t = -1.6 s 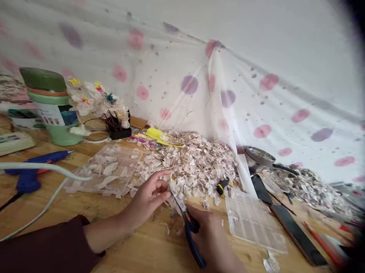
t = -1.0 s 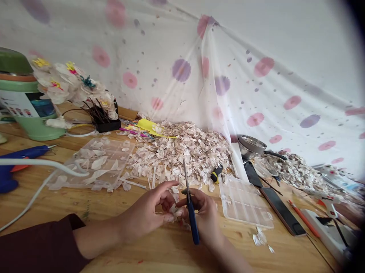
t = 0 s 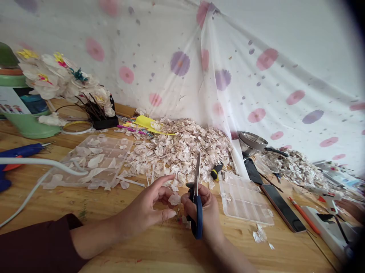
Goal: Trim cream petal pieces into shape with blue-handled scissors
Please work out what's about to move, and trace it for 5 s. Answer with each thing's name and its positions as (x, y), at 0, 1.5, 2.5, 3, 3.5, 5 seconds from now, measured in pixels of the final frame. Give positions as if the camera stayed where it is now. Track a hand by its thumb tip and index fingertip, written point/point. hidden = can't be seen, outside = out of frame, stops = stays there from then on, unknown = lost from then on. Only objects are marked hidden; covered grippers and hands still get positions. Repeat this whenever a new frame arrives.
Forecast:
blue-handled scissors: (196, 196) (177, 206) (178, 204) (183, 206) (180, 205) (178, 204)
cream petal piece: (175, 199) (160, 177) (161, 174) (163, 175) (160, 178) (161, 178)
left hand: (175, 211)/(175, 177) (162, 179)/(159, 157) (162, 174)/(157, 155) (161, 175)/(158, 157) (163, 180)/(162, 160) (167, 184)/(165, 161)
right hand: (180, 197)/(186, 187) (169, 226)/(170, 214) (168, 218)/(169, 216) (171, 220)/(174, 215) (171, 227)/(173, 214) (168, 220)/(168, 215)

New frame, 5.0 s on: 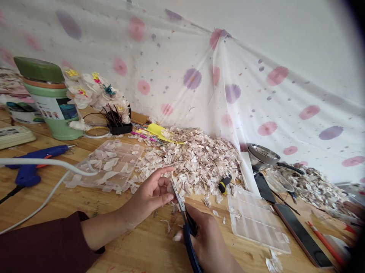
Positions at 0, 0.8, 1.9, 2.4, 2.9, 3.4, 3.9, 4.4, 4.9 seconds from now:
left hand: (177, 193)/(175, 170) (174, 187)/(171, 183) (173, 186)/(171, 183) (170, 187)/(169, 177) (171, 187)/(170, 175) (169, 188)/(171, 173) (172, 185)/(170, 172) stops
right hand: (175, 232)/(175, 226) (176, 231)/(181, 219) unknown

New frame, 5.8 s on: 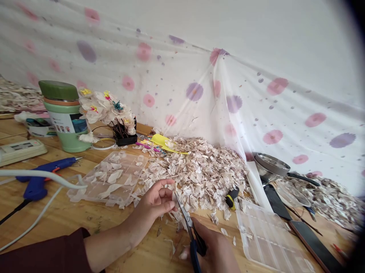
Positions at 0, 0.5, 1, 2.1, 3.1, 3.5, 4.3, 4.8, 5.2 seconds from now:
blue-handled scissors: (190, 229) (198, 230) (193, 232) (191, 231) (203, 229) (205, 228) (203, 226) (197, 233) (192, 234)
cream petal piece: (175, 197) (174, 198) (176, 200) (175, 200) (182, 214) (188, 227) (188, 226) (177, 213) (176, 210)
left hand: (175, 201)/(174, 184) (173, 200)/(174, 188) (174, 199)/(175, 187) (175, 202)/(176, 178) (181, 210)/(179, 186) (185, 223)/(184, 197) (188, 227)/(184, 232) (177, 208)/(173, 215) (177, 204)/(173, 210)
right hand: (185, 252)/(181, 235) (186, 244)/(187, 240) (188, 258)/(189, 245) (191, 254)/(188, 254) (188, 234)/(191, 229) (188, 232)/(192, 221) (195, 226)/(191, 225) (184, 252)/(187, 241) (181, 265)/(190, 251)

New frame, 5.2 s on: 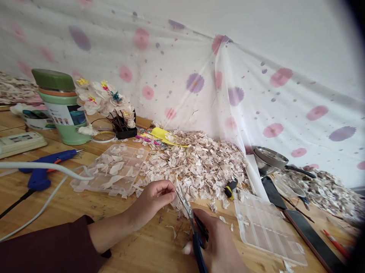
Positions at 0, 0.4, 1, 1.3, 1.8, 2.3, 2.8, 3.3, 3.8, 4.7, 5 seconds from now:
blue-handled scissors: (193, 221) (191, 221) (190, 220) (190, 219) (195, 218) (200, 220) (203, 219) (201, 215) (200, 217) (192, 218) (192, 217)
cream petal piece: (177, 199) (176, 198) (177, 198) (177, 198) (177, 199) (188, 220) (187, 220) (189, 224) (182, 201) (179, 195) (178, 195)
left hand: (178, 193)/(174, 199) (177, 198)/(176, 199) (179, 196)/(177, 198) (179, 195)/(178, 197) (179, 193)/(176, 197) (188, 219)/(184, 220) (188, 218)/(183, 220) (192, 222)/(191, 223) (183, 199)/(181, 199) (182, 194)/(180, 194) (181, 194)/(180, 196)
right hand: (182, 248)/(190, 236) (184, 245)/(189, 240) (184, 242)/(188, 240) (184, 238)/(184, 236) (184, 233)/(185, 227) (181, 228)/(190, 216) (185, 223)/(191, 215) (190, 221)/(188, 223) (186, 236)/(192, 226) (185, 238)/(190, 232) (186, 236)/(191, 232)

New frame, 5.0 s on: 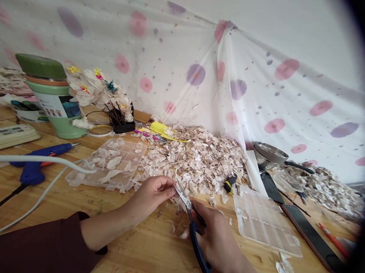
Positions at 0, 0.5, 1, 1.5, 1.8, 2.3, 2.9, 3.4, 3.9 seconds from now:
blue-handled scissors: (191, 212) (191, 211) (190, 211) (190, 211) (191, 211) (191, 211) (202, 210) (202, 212) (214, 206)
cream petal piece: (177, 190) (177, 190) (175, 190) (177, 190) (177, 190) (177, 191) (187, 211) (188, 214) (188, 210)
left hand: (180, 189)/(180, 191) (180, 189)/(179, 192) (179, 189)/(178, 191) (179, 188)/(178, 191) (179, 188)/(178, 191) (179, 188)/(177, 191) (188, 209)/(187, 215) (188, 211)/(186, 215) (186, 210)/(181, 214)
right hand: (185, 230)/(190, 226) (186, 227)/(189, 223) (188, 224)/(187, 215) (191, 223)/(191, 224) (192, 223)/(190, 225) (188, 224)/(185, 218) (183, 222)/(191, 206) (185, 220)/(190, 209) (195, 207)/(203, 198)

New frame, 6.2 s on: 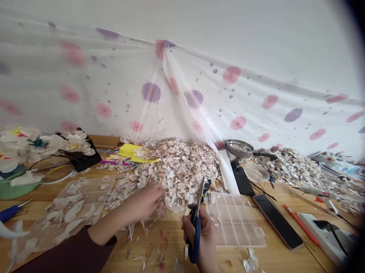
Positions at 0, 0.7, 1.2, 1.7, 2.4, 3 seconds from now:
blue-handled scissors: (197, 215) (195, 211) (203, 207) (205, 204) (200, 207) (199, 207)
cream petal piece: hidden hidden (184, 190) (191, 207) hidden hidden
right hand: (184, 215)/(187, 211) (182, 211)/(186, 207) (191, 205)/(194, 201) (191, 204)/(198, 199) (190, 204)/(192, 202) (188, 206)/(190, 204)

